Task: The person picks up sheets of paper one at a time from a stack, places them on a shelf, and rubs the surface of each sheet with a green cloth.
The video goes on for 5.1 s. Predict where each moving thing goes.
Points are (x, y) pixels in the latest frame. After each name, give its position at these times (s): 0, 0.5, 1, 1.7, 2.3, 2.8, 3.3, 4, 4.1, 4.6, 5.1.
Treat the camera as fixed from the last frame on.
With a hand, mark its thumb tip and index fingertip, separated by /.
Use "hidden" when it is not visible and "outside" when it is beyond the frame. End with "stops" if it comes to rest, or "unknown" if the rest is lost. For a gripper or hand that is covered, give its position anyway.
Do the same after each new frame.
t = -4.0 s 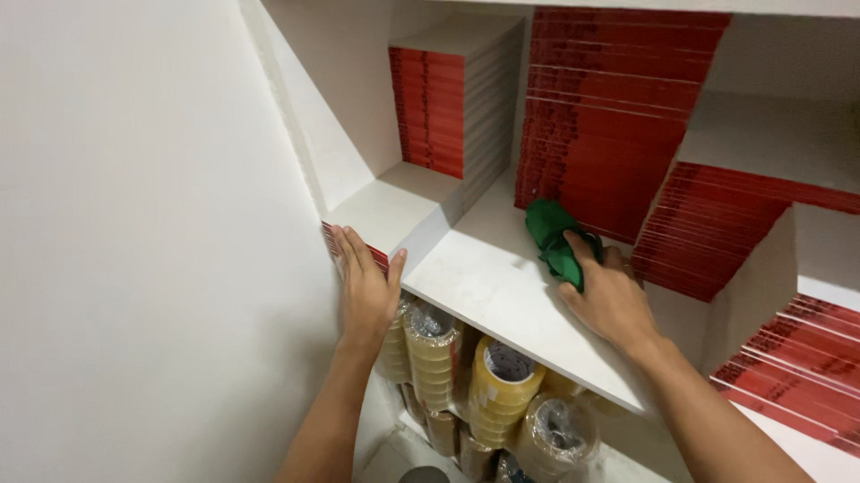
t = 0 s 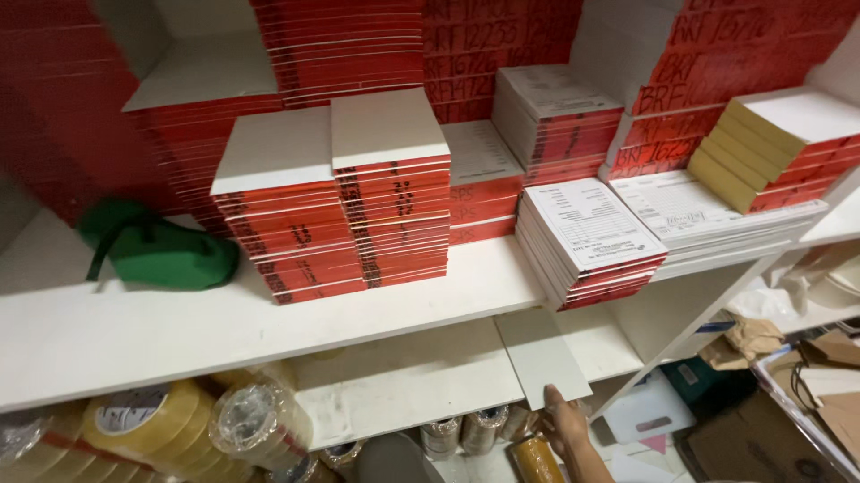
green cloth: (159, 251) (159, 251) (159, 251) (159, 251) (136, 238) (153, 233) (7, 347) (111, 242) (81, 279) (97, 228) (28, 204)
thin white paper pad with red edge: (542, 354) (547, 361) (545, 441) (104, 408) (67, 353) outside outside outside outside outside outside
right hand: (552, 392)/(549, 404) (555, 392)/(559, 399) (554, 455)/(559, 437) (202, 479)/(205, 431) (81, 307)/(100, 244) (136, 279)/(137, 226) outside (73, 295)/(50, 253) (45, 330)/(18, 297) (70, 272)/(65, 220) (7, 280)/outside

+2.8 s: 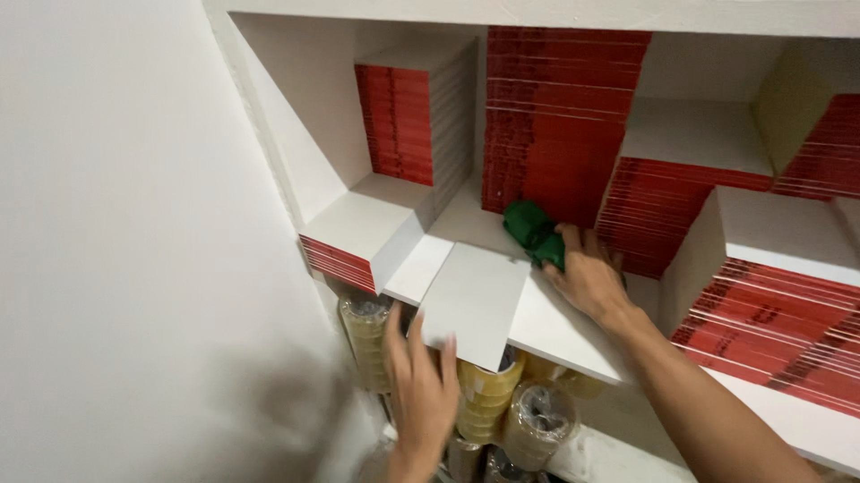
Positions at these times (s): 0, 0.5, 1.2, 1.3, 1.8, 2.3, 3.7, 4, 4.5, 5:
green cloth: (540, 236) (461, 281) (521, 234) (498, 252) (516, 221) (524, 200) (459, 290) (515, 232) (480, 253) (554, 235)
thin white paper pad with red edge: (472, 303) (466, 301) (471, 293) (464, 294) (471, 283) (484, 272) (495, 275) (481, 293) (477, 294) (490, 283)
left hand: (453, 344)/(424, 320) (446, 342)/(454, 337) (456, 347)/(432, 322) (461, 350)/(451, 329) (446, 345)/(459, 318) (444, 293)/(442, 290) (456, 327)/(461, 308) (456, 313)/(457, 321) (455, 315)/(458, 318) (463, 307)/(448, 286)
right hand: (548, 272)/(561, 234) (486, 316)/(466, 281) (518, 268)/(514, 234) (503, 285)/(493, 257) (525, 253)/(527, 215) (538, 255)/(552, 196) (481, 333)/(468, 284) (515, 267)/(514, 237) (493, 291)/(484, 257) (558, 273)/(569, 234)

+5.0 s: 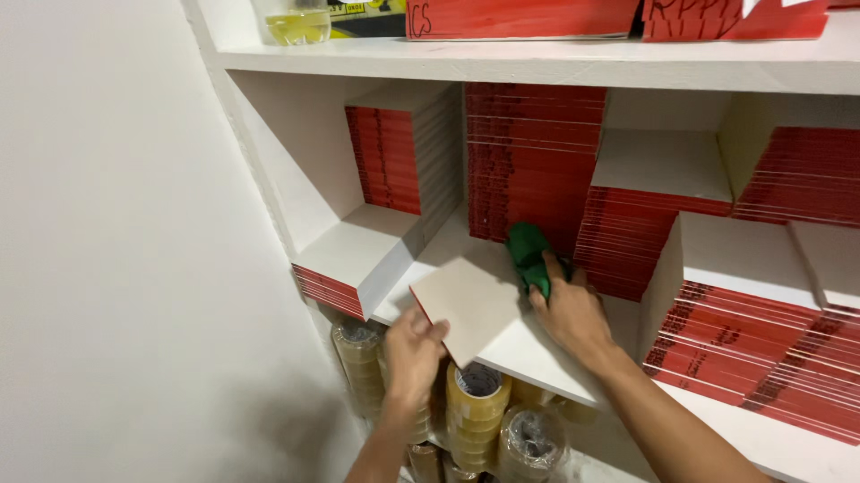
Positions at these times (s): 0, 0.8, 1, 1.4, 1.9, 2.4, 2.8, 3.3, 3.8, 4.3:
green cloth: (536, 260) (529, 267) (527, 267) (526, 267) (526, 268) (529, 267) (527, 267) (539, 273) (535, 292) (537, 313)
thin white paper pad with red edge: (468, 307) (354, 249) stops
left hand: (443, 331)/(431, 311) (319, 296)/(332, 278) (313, 306)/(326, 272) (356, 300)/(326, 280) (360, 288)/(327, 273) (362, 288)/(318, 278) (361, 288)/(320, 276) (367, 291)/(326, 279) (391, 299)/(351, 275) (505, 333)/(482, 287)
right hand: (536, 297)/(546, 260) (529, 302)/(539, 266) (529, 305)/(538, 267) (528, 306)/(535, 268) (527, 306)/(534, 267) (528, 305)/(536, 265) (527, 307)/(536, 266) (534, 319)/(556, 273) (542, 340)/(559, 289) (543, 357)/(558, 307)

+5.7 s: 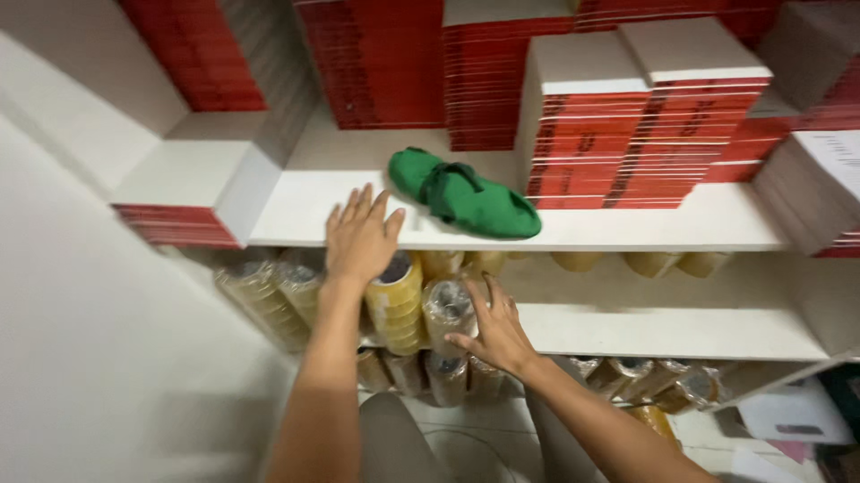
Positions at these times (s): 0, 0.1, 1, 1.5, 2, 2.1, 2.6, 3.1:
left hand: (405, 222)/(390, 205) (393, 236)/(382, 213) (448, 291)/(420, 276) (511, 270)/(534, 231) (498, 271)/(525, 230) (497, 271)/(523, 230) (500, 276)/(530, 231) (499, 277)/(518, 220)
right hand: (451, 348)/(467, 287) (442, 354)/(454, 300) (525, 285)/(533, 241) (569, 309)/(575, 256) (582, 306)/(575, 256) (585, 309)/(574, 256) (571, 285)/(570, 250) (536, 262)/(541, 232)

